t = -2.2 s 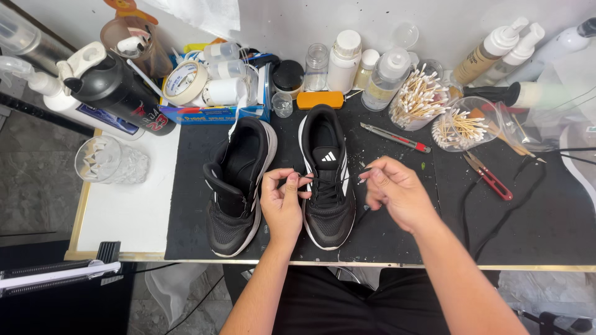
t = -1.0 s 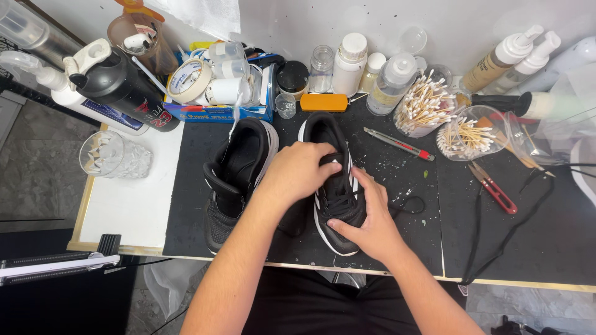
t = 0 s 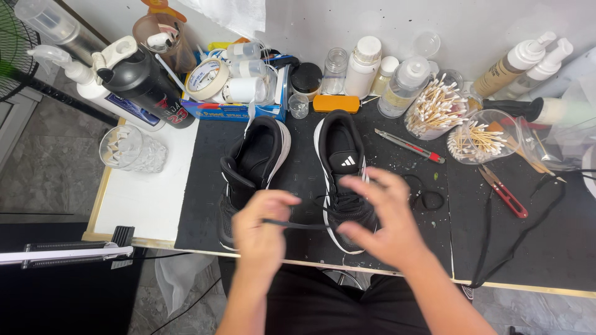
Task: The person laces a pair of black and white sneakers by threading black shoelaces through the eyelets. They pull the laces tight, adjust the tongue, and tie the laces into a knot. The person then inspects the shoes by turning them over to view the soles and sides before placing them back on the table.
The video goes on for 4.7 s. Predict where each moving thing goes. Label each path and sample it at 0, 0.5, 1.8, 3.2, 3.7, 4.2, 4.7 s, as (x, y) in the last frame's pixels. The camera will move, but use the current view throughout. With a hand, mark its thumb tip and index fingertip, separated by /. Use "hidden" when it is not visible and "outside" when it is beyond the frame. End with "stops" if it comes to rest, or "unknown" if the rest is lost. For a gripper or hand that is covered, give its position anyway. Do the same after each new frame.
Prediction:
black shoelace: (321, 224) (343, 198) (326, 215) (331, 207) (369, 190) (370, 198) (353, 198)
left hand: (276, 196)/(294, 200) (288, 191)/(287, 198) (338, 212)/(330, 196) (337, 206)/(339, 186) (344, 211)/(339, 189) (332, 201)/(336, 189) (329, 202)/(327, 197)
right hand: (344, 228)/(353, 186) (431, 184)/(430, 178) (329, 201)/(333, 191) (341, 197)/(341, 188) (483, 161)/(483, 160) (537, 181)/(548, 180) (370, 200)/(375, 194)

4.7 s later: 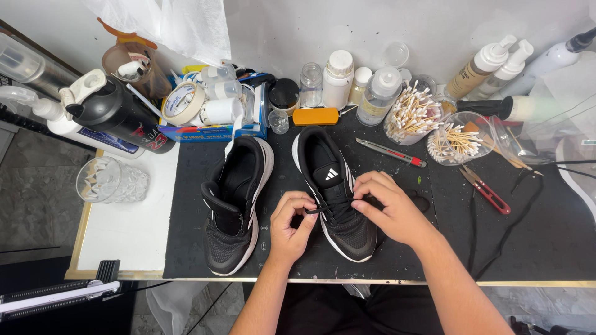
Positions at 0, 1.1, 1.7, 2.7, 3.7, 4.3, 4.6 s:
black shoelace: (340, 207) (341, 201) (344, 199) (342, 199) (345, 200) (354, 209) (335, 204)
left hand: (316, 212)/(313, 208) (321, 207)/(319, 196) (320, 209)/(315, 190) (317, 193)/(318, 192) (329, 208)/(328, 198) (370, 193)/(372, 176) (246, 172)/(252, 168)
right hand: (357, 207)/(361, 200) (388, 180)/(390, 180) (389, 171)/(391, 175) (399, 173)/(399, 175) (393, 172)/(396, 172) (360, 221)/(366, 206) (403, 206)/(397, 194)

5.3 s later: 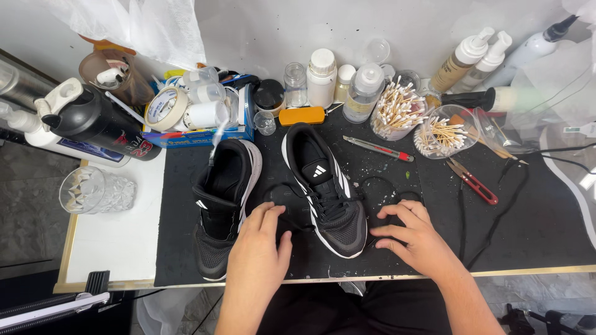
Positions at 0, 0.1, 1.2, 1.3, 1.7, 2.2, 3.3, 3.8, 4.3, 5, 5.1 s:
black shoelace: (328, 203) (328, 203) (341, 197) (341, 197) (340, 197) (335, 197) (308, 202) (327, 207) stops
left hand: (289, 233)/(280, 208) (298, 225)/(291, 203) (336, 197)/(332, 183) (337, 197)/(333, 184) (337, 196)/(332, 185) (330, 195)/(329, 192) (7, 307)/(16, 318) (279, 220)/(268, 205) (324, 193)/(318, 184) (323, 168)/(315, 167) (323, 165)/(313, 166)
right hand: (378, 248)/(375, 234) (379, 244)/(378, 236) (351, 182)/(358, 176) (350, 183)/(358, 178) (345, 187)/(353, 189) (340, 187)/(340, 185) (354, 187)/(345, 182) (346, 198)/(345, 189) (341, 193)/(342, 191) (339, 189)/(339, 189) (340, 187)/(339, 190)

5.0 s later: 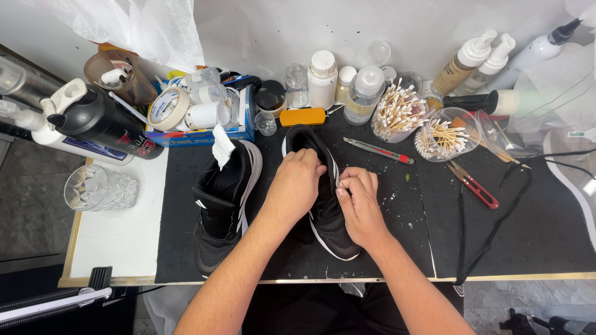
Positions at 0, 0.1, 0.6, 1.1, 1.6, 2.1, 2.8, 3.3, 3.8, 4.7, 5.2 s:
black and white sneaker: (324, 194) (324, 194) (324, 194) (325, 194) (323, 195) (324, 195) (322, 196) (317, 201) stops
black shoelace: (326, 207) (326, 207) (326, 207) (329, 204) (325, 204) (325, 204) (317, 215) stops
left hand: (323, 168)/(315, 167) (324, 165)/(313, 167) (322, 156)/(311, 156) (324, 156)/(314, 155) (326, 159)/(315, 155) (322, 153)/(313, 150) (322, 166)/(306, 160) (324, 187)/(312, 178) (317, 191)/(295, 177) (325, 200)/(325, 167) (315, 215)/(327, 166)
right hand: (339, 190)/(339, 190) (340, 188)/(339, 190) (344, 191)/(341, 184) (340, 197)/(335, 190) (336, 193)/(339, 186) (336, 194)/(336, 191) (343, 196)/(343, 188) (318, 248)/(335, 182) (320, 246)/(340, 183) (316, 241)/(344, 186) (327, 214)/(326, 202)

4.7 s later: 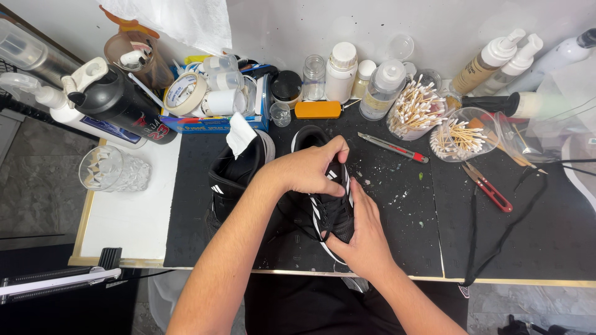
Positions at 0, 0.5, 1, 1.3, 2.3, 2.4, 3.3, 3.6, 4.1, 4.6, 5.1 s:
black shoelace: (327, 210) (330, 211) (329, 212) (326, 210) (374, 190) (389, 197) (346, 199) (344, 206) (330, 209) stops
left hand: (337, 193)/(338, 160) (326, 208)/(341, 158) (325, 205)/(354, 155) (309, 187)/(308, 165) (291, 224)/(285, 211) (331, 237)/(324, 220) (337, 223)/(344, 203) (335, 209)/(320, 196) (333, 189)/(328, 137) (320, 193)/(328, 158) (320, 195)/(331, 161)
right hand: (326, 234)/(356, 180) (339, 208)/(338, 195) (337, 203)/(339, 195) (338, 223)/(335, 200) (518, 160)/(487, 155) (497, 164)/(469, 161) (405, 214)/(386, 181) (350, 213)/(349, 202) (343, 199)/(339, 188) (341, 196)/(341, 188) (338, 198)/(337, 192)

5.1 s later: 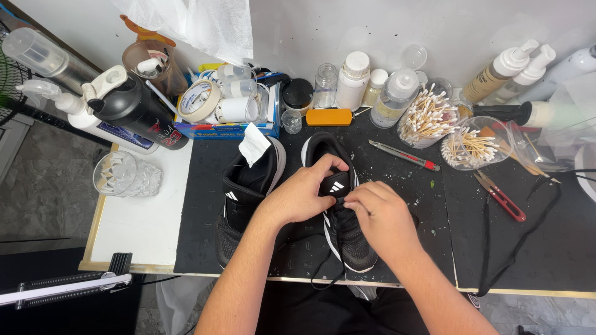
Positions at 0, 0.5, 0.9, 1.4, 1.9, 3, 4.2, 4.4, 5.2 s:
black shoelace: (342, 216) (336, 218) (348, 219) (333, 206) (333, 208) (336, 210) (343, 216) (343, 216) (340, 211)
left hand: (332, 202)/(343, 168) (335, 189)/(346, 167) (343, 198)/(338, 168) (247, 191)/(260, 195) (209, 197)/(208, 190) (320, 190)/(320, 202) (332, 190)/(339, 171) (332, 190)/(338, 173) (314, 193)/(316, 199)
right hand: (350, 205)/(350, 200) (340, 210)/(336, 200) (296, 295)/(290, 289) (345, 187)/(334, 171) (348, 177)/(343, 171) (355, 208)/(352, 197) (355, 202)/(356, 196) (351, 200)/(355, 195) (346, 181)/(350, 178)

